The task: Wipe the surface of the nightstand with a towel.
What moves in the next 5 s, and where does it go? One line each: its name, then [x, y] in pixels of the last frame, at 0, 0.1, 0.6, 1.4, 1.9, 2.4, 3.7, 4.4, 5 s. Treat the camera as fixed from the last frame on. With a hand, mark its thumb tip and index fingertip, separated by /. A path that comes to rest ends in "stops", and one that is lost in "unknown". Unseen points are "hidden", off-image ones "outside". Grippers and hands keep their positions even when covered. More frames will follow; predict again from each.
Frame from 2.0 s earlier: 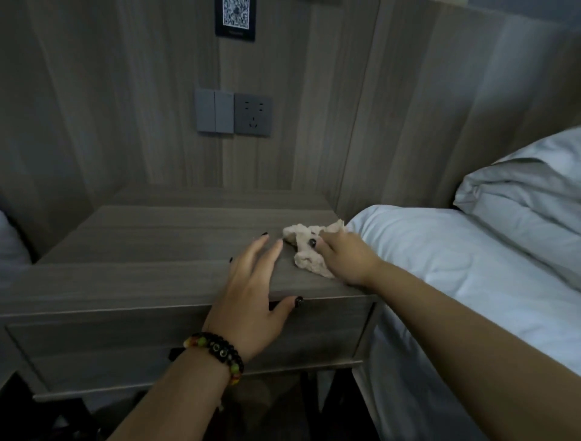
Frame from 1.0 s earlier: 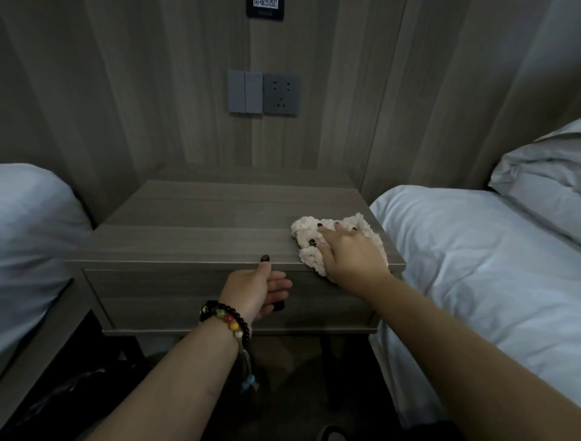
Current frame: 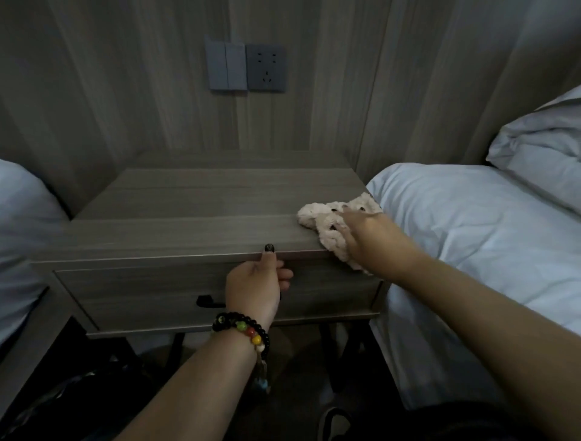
beige towel: [336, 225] [343, 226] [307, 206] [280, 217] [251, 216] [203, 213] [98, 232] [163, 228] [131, 195]
left hand: [266, 245]/[286, 261] [276, 249]/[297, 264] [233, 229]/[239, 237] [224, 270]/[216, 234] [100, 207]/[53, 191] [56, 243]/[50, 249] outside/[38, 250] [39, 260]/[37, 254] [52, 241]/[50, 232]
right hand: [338, 216]/[342, 222] [348, 218]/[353, 226] [307, 198]/[318, 213] [277, 228]/[283, 245] [234, 218]/[228, 222] [167, 217]/[176, 218] [57, 239]/[65, 236] [123, 230]/[132, 230] [112, 189]/[117, 192]

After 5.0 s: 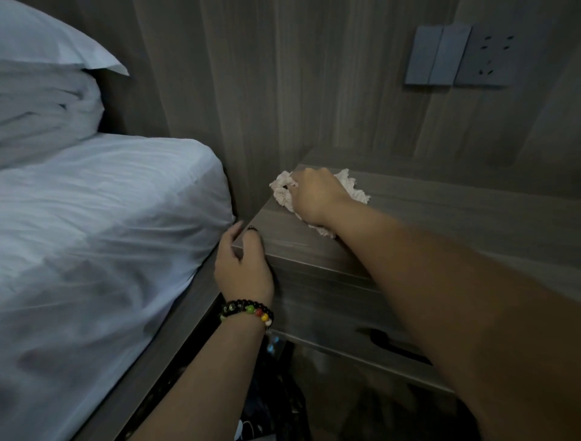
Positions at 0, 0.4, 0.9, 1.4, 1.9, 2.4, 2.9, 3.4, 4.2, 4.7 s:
beige towel: [309, 193] [308, 165] [323, 156] [333, 199] [498, 253] outside [562, 203] [530, 175] [536, 236] [477, 170]
left hand: [249, 227]/[246, 217] [243, 236]/[249, 213] [243, 234]/[254, 213] [241, 226]/[213, 197] [417, 227]/[385, 190] [560, 260]/[538, 216] [535, 246]/[513, 221] [519, 237]/[480, 226] [407, 212]/[393, 202] [393, 215]/[382, 217]
right hand: [296, 184]/[296, 188] [306, 156]/[308, 160] [322, 155]/[328, 153] [307, 203]/[314, 203] [484, 246]/[468, 240] outside [574, 197]/[570, 203] [520, 172]/[518, 176] [548, 231]/[530, 236] [470, 164]/[476, 172]

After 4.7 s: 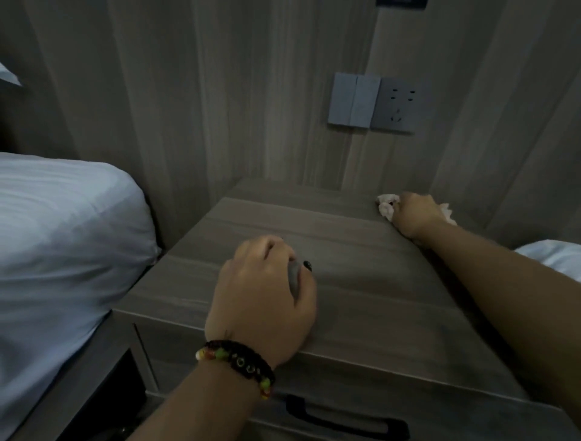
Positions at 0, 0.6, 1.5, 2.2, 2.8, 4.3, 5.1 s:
beige towel: [396, 207] [368, 249] [330, 196] [330, 234] [248, 193] [362, 288] [478, 270]
left hand: [305, 266]/[297, 266] [296, 271]/[291, 268] [300, 268]/[291, 256] [261, 274]/[262, 232] [259, 271]/[254, 234] [280, 311]/[276, 272] [393, 305]/[371, 263]
right hand: [388, 202]/[395, 209] [350, 246]/[350, 254] [327, 194]/[329, 198] [334, 223]/[328, 227] [246, 192]/[247, 193] [352, 292]/[340, 286] [475, 256]/[474, 264]

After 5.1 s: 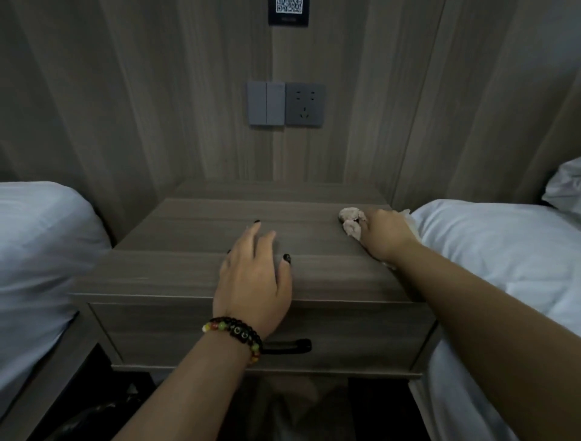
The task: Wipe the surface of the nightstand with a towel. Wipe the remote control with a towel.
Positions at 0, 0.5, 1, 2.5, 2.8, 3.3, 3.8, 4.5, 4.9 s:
beige towel: [360, 225] [387, 271] [467, 307] stops
black hotel tissue box organizer: hidden outside outside outside outside outside [254, 157] [238, 225] [232, 210]
slim black remote control: hidden hidden outside outside outside outside [350, 70] [302, 175] [295, 163]
left hand: [285, 255]/[272, 229] [306, 283]/[292, 242] [315, 198]/[282, 66] outside outside outside [210, 229]/[202, 83] [208, 281]/[202, 223] [221, 225]/[216, 185]
right hand: [360, 217]/[364, 223] [363, 263]/[360, 266] [384, 248]/[389, 176] outside outside outside [316, 230]/[286, 101] [272, 300]/[262, 221] [252, 237]/[254, 171]

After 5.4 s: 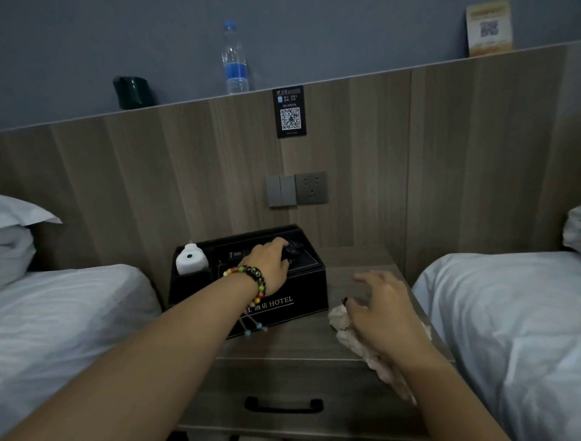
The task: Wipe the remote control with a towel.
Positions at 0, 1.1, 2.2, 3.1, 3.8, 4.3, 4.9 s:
beige towel: [365, 344] [354, 332] [337, 351] [293, 342] [337, 330] [266, 393] [269, 396]
slim black remote control: [294, 249] [302, 354] [281, 356] [281, 363] [278, 359] [275, 332] [290, 328]
left hand: [288, 259]/[286, 240] [255, 311]/[264, 302] [292, 335]/[295, 311] [281, 333]/[302, 330] [274, 331]/[296, 331] [261, 322]/[287, 310] [284, 320]/[318, 321]
right hand: [348, 297]/[351, 271] [346, 333]/[354, 326] [326, 352]/[309, 316] [358, 340]/[341, 295] [374, 323]/[364, 282] [312, 398]/[285, 357] [312, 393]/[294, 360]

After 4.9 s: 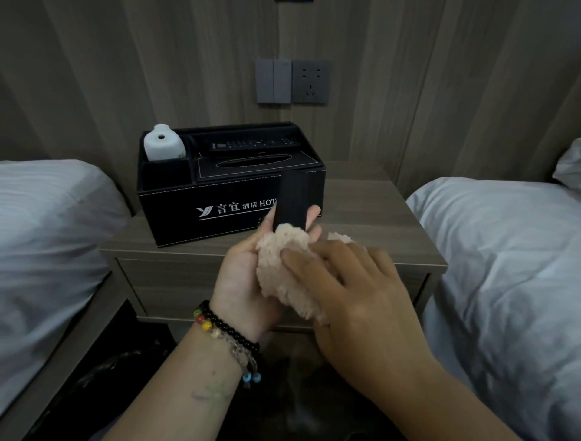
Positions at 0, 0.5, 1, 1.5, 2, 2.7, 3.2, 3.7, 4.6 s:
beige towel: [290, 268] [333, 188] [326, 231] [397, 194] [282, 284] [312, 233] [367, 200] [376, 194] [391, 201]
slim black remote control: [291, 220] [323, 250] [313, 251] [314, 234] [262, 227] [306, 253] [356, 259] [346, 255] [351, 268]
left hand: [284, 213]/[319, 219] [315, 228]/[334, 201] [315, 236]/[337, 209] [308, 226]/[335, 217] [254, 202]/[272, 202] [299, 221]/[335, 221] [358, 277]/[373, 222] [356, 275]/[351, 226] [358, 301]/[369, 243]
right hand: [314, 284]/[295, 252] [348, 206]/[340, 174] [351, 258]/[334, 219] [394, 213]/[396, 171] [303, 307]/[278, 260] [322, 248]/[312, 210] [365, 217]/[364, 175] [375, 216]/[373, 175] [382, 212]/[384, 177]

